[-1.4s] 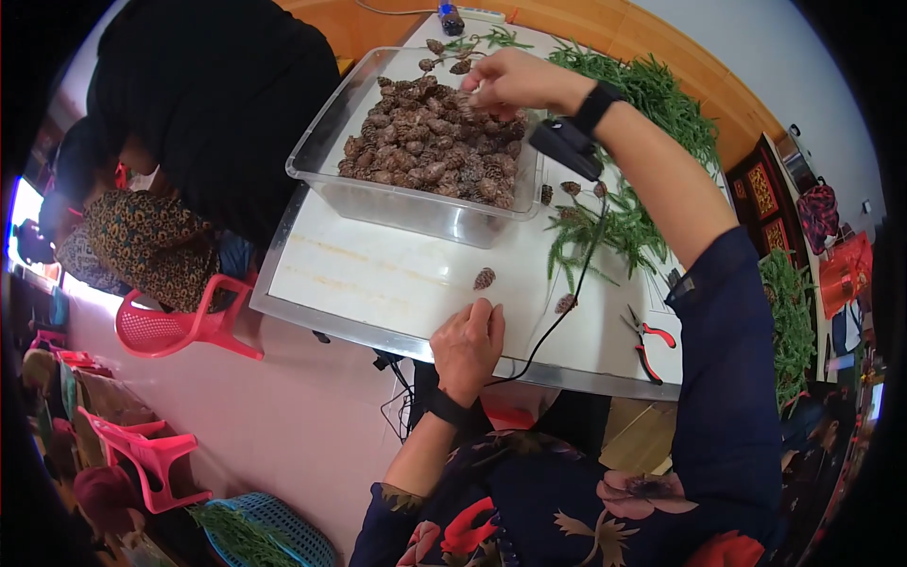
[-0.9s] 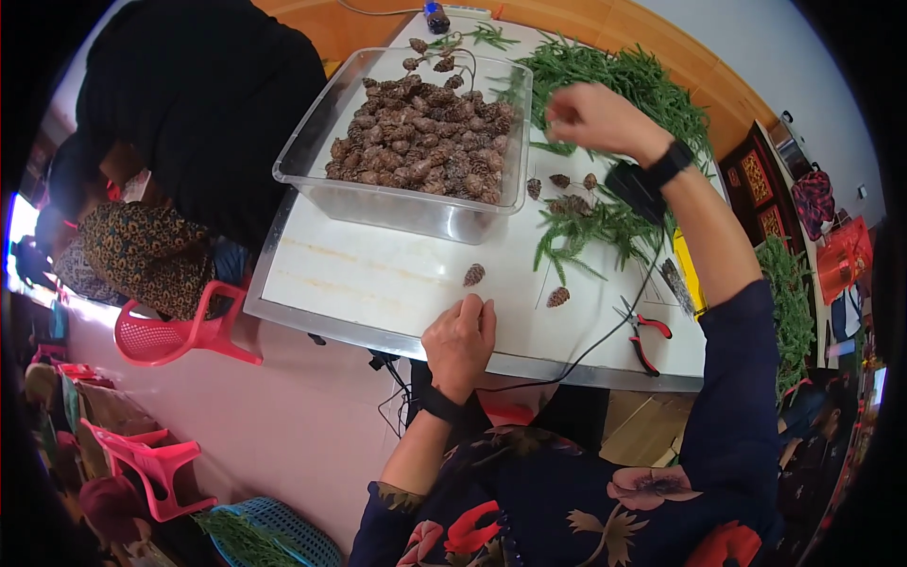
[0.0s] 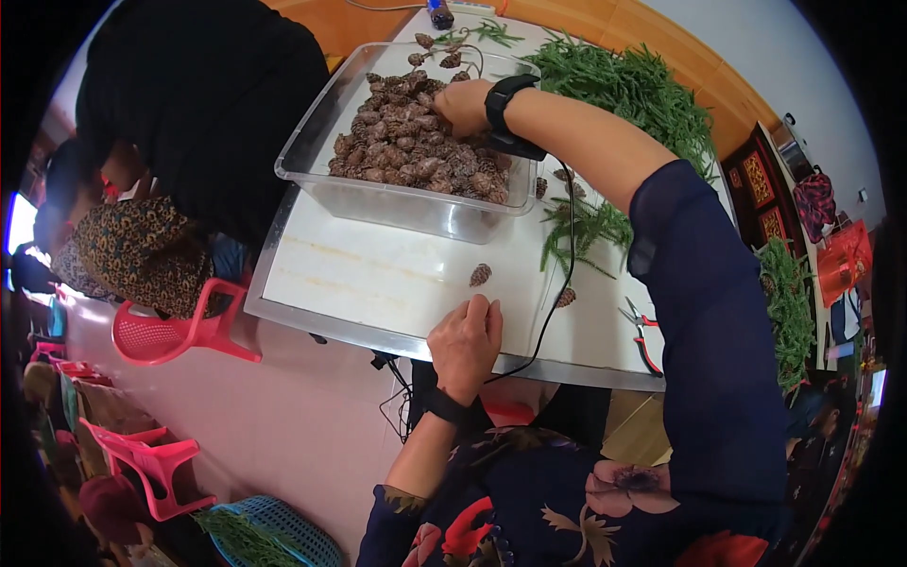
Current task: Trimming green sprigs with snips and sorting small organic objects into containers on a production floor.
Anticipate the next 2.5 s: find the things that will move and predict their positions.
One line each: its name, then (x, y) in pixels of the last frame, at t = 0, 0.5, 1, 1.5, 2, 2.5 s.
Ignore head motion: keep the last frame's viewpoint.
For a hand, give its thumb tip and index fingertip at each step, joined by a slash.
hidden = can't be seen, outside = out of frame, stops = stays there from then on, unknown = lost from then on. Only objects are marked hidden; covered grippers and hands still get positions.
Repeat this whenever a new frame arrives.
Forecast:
small brown pine cone: (441, 113) (497, 118) (580, 195) (527, 227) stops
right hand: (456, 125)/(454, 116) (495, 119)/(493, 125) (578, 198)/(584, 199) (430, 111)/(446, 97) (397, 146)/(382, 133) (412, 130)/(410, 124)

